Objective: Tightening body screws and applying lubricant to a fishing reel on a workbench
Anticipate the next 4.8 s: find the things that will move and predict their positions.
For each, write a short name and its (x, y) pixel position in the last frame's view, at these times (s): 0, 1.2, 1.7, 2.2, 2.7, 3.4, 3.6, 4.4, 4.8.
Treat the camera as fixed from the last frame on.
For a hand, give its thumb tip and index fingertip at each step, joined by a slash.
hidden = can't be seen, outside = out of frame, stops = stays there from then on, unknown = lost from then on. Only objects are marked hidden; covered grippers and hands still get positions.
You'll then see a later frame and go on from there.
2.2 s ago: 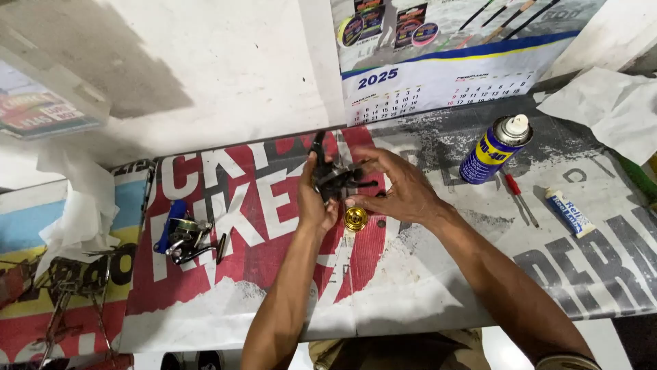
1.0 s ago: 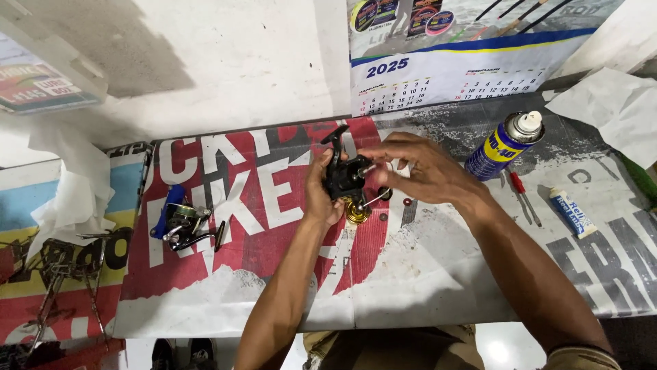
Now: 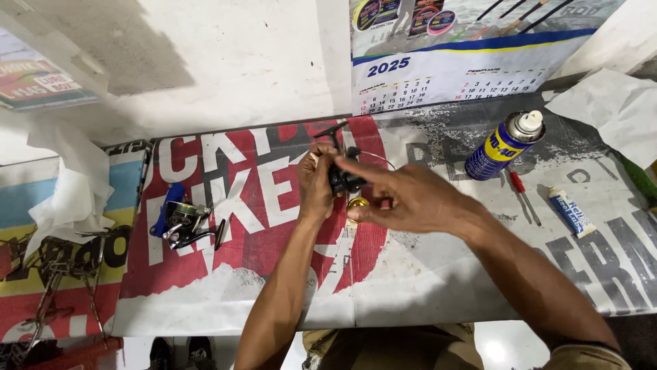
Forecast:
small crumpled white tissue: hidden (321, 164) (310, 159) (310, 159) (312, 159) (305, 158) (304, 157) (312, 163) (309, 163)
left hand: (333, 148)/(340, 151) (344, 155)/(344, 158) (322, 149)/(325, 156) (326, 150)/(327, 155) (327, 153)/(328, 156) (324, 150)/(324, 155) (322, 150)/(324, 154) (329, 151)/(328, 156) (327, 151)/(329, 155)
right hand: (358, 216)/(340, 162) (364, 188)/(371, 185) (386, 164)/(371, 197) (360, 196)/(348, 161) (359, 223)/(357, 160) (356, 197)/(347, 179) (352, 200)/(342, 166) (361, 201)/(349, 159) (357, 202)/(346, 157)

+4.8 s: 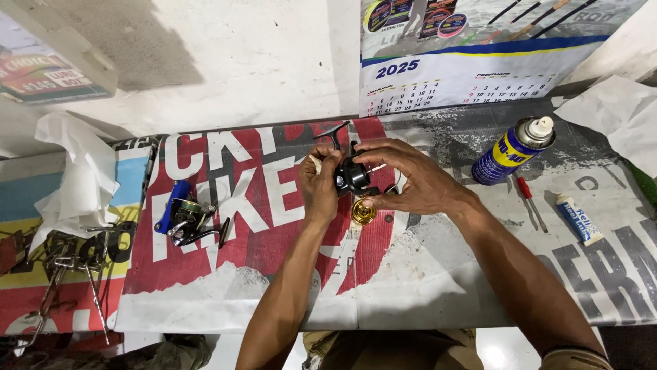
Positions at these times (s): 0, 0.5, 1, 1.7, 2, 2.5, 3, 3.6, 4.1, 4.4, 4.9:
black spinning reel body: (351, 176) (349, 162) (348, 159) (338, 160) (337, 157) (335, 162) (337, 161) stops
left hand: (335, 153)/(337, 156) (331, 151)/(339, 151) (338, 159)/(337, 147) (323, 151)/(341, 153) (311, 142)/(338, 152) (313, 142)/(324, 140) (319, 149)/(340, 156) (332, 147)/(347, 147) (338, 153)/(342, 153) stops
right hand: (364, 205)/(355, 159) (370, 175)/(356, 144) (372, 163)/(360, 148) (362, 187)/(352, 139) (352, 183)/(344, 142) (344, 191)/(346, 145) (354, 165)/(354, 145) (353, 168)/(352, 156) (359, 166)/(358, 148) (362, 165)/(361, 154) (366, 160)/(365, 150)

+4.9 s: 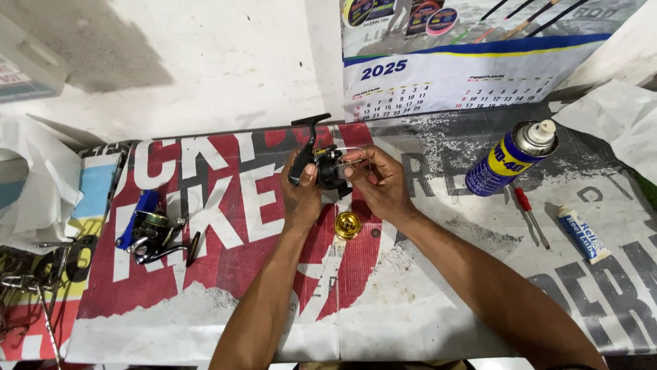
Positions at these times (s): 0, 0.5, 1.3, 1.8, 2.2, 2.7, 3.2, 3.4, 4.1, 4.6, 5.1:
left hand: (314, 162)/(317, 164) (310, 156)/(318, 165) (303, 151)/(321, 158) (283, 146)/(310, 153) (307, 153)/(333, 153) (294, 152)/(316, 171) (299, 150)/(304, 143) (307, 149)/(317, 143) (300, 158)/(307, 152) (300, 161)/(309, 154) (290, 153)/(294, 148)
right hand: (348, 168)/(346, 157) (352, 163)/(349, 152) (348, 161)/(345, 154) (331, 198)/(338, 139) (329, 197)/(342, 141) (341, 184)/(343, 166) (323, 193)/(338, 140) (323, 197)/(335, 144) (317, 194)/(315, 166) (320, 191)/(317, 164) (323, 190)/(322, 173)

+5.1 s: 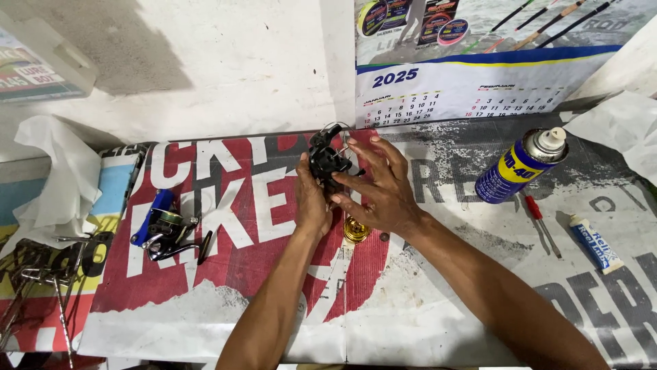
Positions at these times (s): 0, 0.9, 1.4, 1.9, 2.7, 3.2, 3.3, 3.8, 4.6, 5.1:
black spinning reel body: (327, 165) (326, 160) (321, 155) (313, 150) (309, 151) (306, 156) stops
small crumpled white tissue: hidden hidden (327, 202) (322, 189) (330, 166) (318, 175) (318, 175) (328, 169) (325, 158) (324, 164)
left hand: (302, 157)/(306, 154) (307, 144)/(319, 143) (298, 155)/(323, 158) (285, 153)/(328, 152) (292, 166)/(304, 147) (319, 172)/(321, 155) (315, 173)/(314, 157) (308, 167)/(306, 153) (320, 184)/(310, 165) (316, 181)/(305, 166)
right hand: (334, 194)/(333, 177) (335, 194)/(331, 174) (337, 187)/(333, 170) (332, 197)/(321, 181) (345, 169)/(334, 157) (319, 179)/(307, 161) (317, 178)/(305, 157) (337, 170)/(327, 154) (333, 164)/(322, 158) (335, 164)/(327, 155)

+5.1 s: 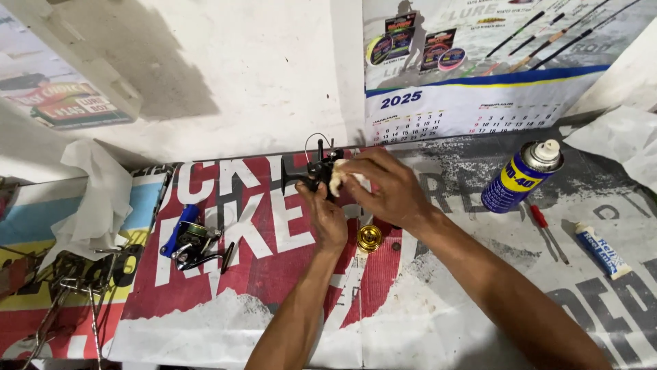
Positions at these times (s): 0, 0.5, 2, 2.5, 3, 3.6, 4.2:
black spinning reel body: (319, 174) (319, 175) (320, 166) (331, 166) (325, 169) (316, 175) (315, 170)
small crumpled white tissue: (338, 176) (344, 173) (327, 179) (313, 181) (326, 194) (325, 197) (323, 199)
left hand: (329, 193)/(319, 180) (314, 198)/(299, 176) (295, 197)/(312, 180) (300, 206)/(323, 179) (282, 221)/(309, 177) (292, 185)/(297, 175) (298, 187)/(312, 162)
right hand: (347, 176)/(340, 167) (349, 178)/(344, 170) (336, 192)/(328, 187) (319, 196)/(312, 187) (341, 203)/(335, 199) (339, 213)/(326, 207) (331, 206)/(314, 189)

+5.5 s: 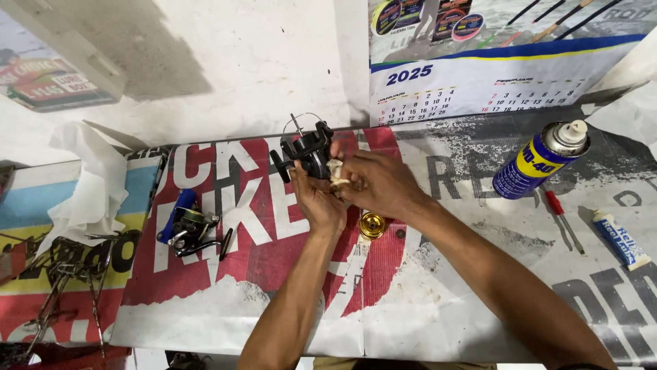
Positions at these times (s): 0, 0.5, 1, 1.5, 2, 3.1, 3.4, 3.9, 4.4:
left hand: (300, 170)/(311, 170) (297, 169)/(301, 166) (323, 174)/(306, 165) (312, 173)/(292, 160) (309, 178)/(296, 167) (324, 169)/(313, 158) (319, 171)/(312, 163) (307, 159)/(306, 152) (287, 166)/(310, 166)
right hand: (345, 189)/(347, 184) (335, 189)/(341, 176) (333, 179)/(337, 172) (333, 187)/(334, 163) (343, 175)/(335, 158) (342, 174)/(332, 164) (345, 176)/(333, 169) (340, 192)/(332, 186) (330, 196)/(325, 191)

